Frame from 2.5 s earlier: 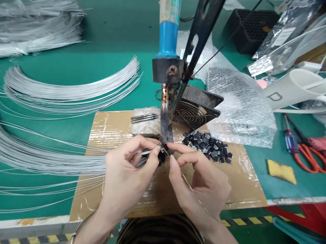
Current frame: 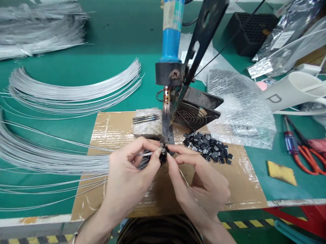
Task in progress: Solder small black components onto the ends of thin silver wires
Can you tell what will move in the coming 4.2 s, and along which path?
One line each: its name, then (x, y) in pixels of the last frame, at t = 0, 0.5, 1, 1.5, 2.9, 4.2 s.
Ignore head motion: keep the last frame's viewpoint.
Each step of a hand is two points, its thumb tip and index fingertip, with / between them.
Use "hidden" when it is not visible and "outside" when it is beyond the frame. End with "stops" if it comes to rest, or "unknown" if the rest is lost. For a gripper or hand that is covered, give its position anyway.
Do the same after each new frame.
thin solder wire: (187, 184) (210, 181) (246, 174) (247, 174) (227, 186) (190, 198)
pair of thin silver wires: (77, 144) (74, 147) (58, 157) hidden hidden hidden
small black component: (164, 150) (161, 151) (148, 150) hidden hidden hidden
pair of thin silver wires: hidden hidden hidden hidden (24, 144) (72, 157)
left hand: (159, 151)/(162, 155) (156, 153)/(158, 159) (139, 157)/(140, 160) (132, 150)/(134, 145) (64, 151)/(61, 153) (152, 182)/(157, 178)
right hand: (172, 161)/(171, 163) (191, 154)/(193, 160) (261, 158)/(229, 148) (255, 159)/(224, 154) (223, 166)/(205, 171) (168, 181)/(168, 194)

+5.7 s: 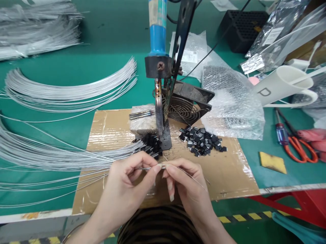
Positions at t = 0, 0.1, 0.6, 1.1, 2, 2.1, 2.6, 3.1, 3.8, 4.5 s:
thin solder wire: (191, 176) (191, 177) (192, 177) (192, 176) (191, 178) (191, 179) (195, 176) (193, 175) (212, 174) (223, 173)
small black component: hidden hidden hidden hidden hidden hidden hidden hidden (187, 143) (186, 156)
left hand: (158, 165)/(157, 174) (159, 166)/(157, 175) (158, 165)/(159, 174) (159, 163)/(159, 171) (158, 165)/(159, 171) (158, 165)/(159, 171) (158, 166)/(158, 174) (159, 166)/(159, 170) (155, 162)/(155, 165) (153, 161)/(153, 165)
right hand: (168, 165)/(164, 169) (167, 165)/(164, 171) (169, 165)/(165, 170) (171, 162)/(164, 165) (168, 165)/(164, 167) (169, 165)/(165, 169) (169, 165)/(166, 172) (169, 165)/(166, 168) (191, 145)/(192, 145) (189, 152)/(189, 150)

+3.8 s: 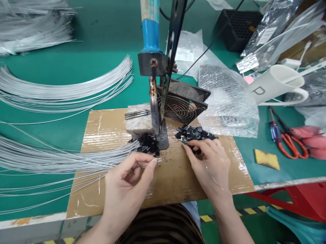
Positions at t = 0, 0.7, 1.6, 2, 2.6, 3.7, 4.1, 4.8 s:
thin solder wire: (209, 172) (219, 171) (193, 175) (195, 177) (187, 173) (186, 165) (186, 165) (184, 168)
pair of thin silver wires: (76, 155) (78, 154) (81, 150) (82, 148) (80, 143) (79, 138) stops
small black component: (184, 142) (183, 155) (161, 162) (162, 156) (158, 147) (157, 139) stops
left hand: (151, 162)/(152, 165) (150, 161)/(150, 165) (156, 162)/(158, 170) (154, 157)/(155, 164) (152, 148)/(153, 153) (151, 141)/(151, 144) stops
right hand: (188, 144)/(189, 144) (186, 151)/(186, 150) (163, 155)/(163, 158) (187, 158)/(173, 141) (171, 155)/(174, 164) (168, 147)/(172, 158) (167, 148)/(172, 157) (167, 151)/(171, 159)

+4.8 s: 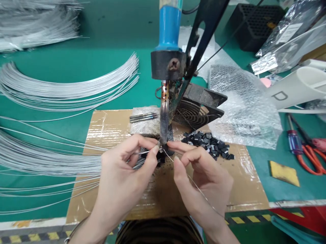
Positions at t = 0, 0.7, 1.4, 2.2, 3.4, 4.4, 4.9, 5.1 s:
right hand: (175, 162)/(180, 172) (174, 161)/(176, 172) (174, 163)/(177, 173) (173, 161)/(175, 172) (172, 160)/(173, 169) (170, 162)/(172, 168) stops

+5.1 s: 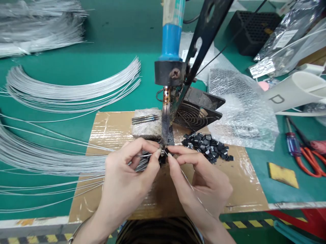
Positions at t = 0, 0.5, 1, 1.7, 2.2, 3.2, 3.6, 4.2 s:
thin solder wire: (190, 185) (189, 185) (190, 185) (189, 185) (190, 186) (210, 184) (214, 195) (219, 178)
pair of thin silver wires: (79, 142) (79, 144) (80, 144) (79, 143) (79, 145) (69, 153) (64, 153) hidden
small black component: (165, 151) (164, 151) (164, 151) (164, 151) (164, 151) (158, 165) (156, 165) hidden
left hand: (155, 152)/(159, 158) (156, 152)/(159, 157) (155, 153)/(158, 157) (155, 153)/(159, 157) (157, 154)/(159, 158) (142, 168)/(145, 171) (143, 168)/(145, 172) (135, 161)/(142, 160)
right hand: (171, 162)/(172, 167) (170, 163)/(172, 168) (170, 161)/(172, 167) (170, 161)/(171, 165) (171, 161)/(172, 168) (185, 154)/(180, 149) (193, 168)/(185, 162) (206, 175)/(195, 169)

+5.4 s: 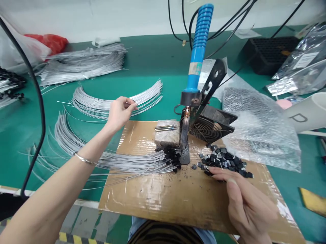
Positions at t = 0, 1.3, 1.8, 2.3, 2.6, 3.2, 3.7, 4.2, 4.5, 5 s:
thin solder wire: (237, 188) (204, 194) (205, 198) (215, 189) (213, 200) (210, 194) (210, 193) (212, 191) (212, 191) (213, 187)
pair of thin silver wires: (122, 113) (115, 154) (116, 149) (121, 151) stops
left hand: (137, 104)/(136, 104) (152, 171)/(142, 184) (171, 181)/(172, 185) (177, 172)/(173, 181) (177, 173)/(175, 179) (175, 173)/(174, 182) (176, 174)/(175, 181) (177, 176)/(176, 186) (177, 175)/(177, 183) (175, 175)/(177, 180)
right hand: (226, 181)/(215, 179) (180, 182)/(185, 194) (182, 181)/(184, 194) (216, 174)/(195, 177) (191, 175)/(181, 174) (186, 177)/(183, 178) (186, 177)/(183, 178) (187, 177)/(184, 183) (189, 175)/(184, 181) (188, 174)/(183, 177)

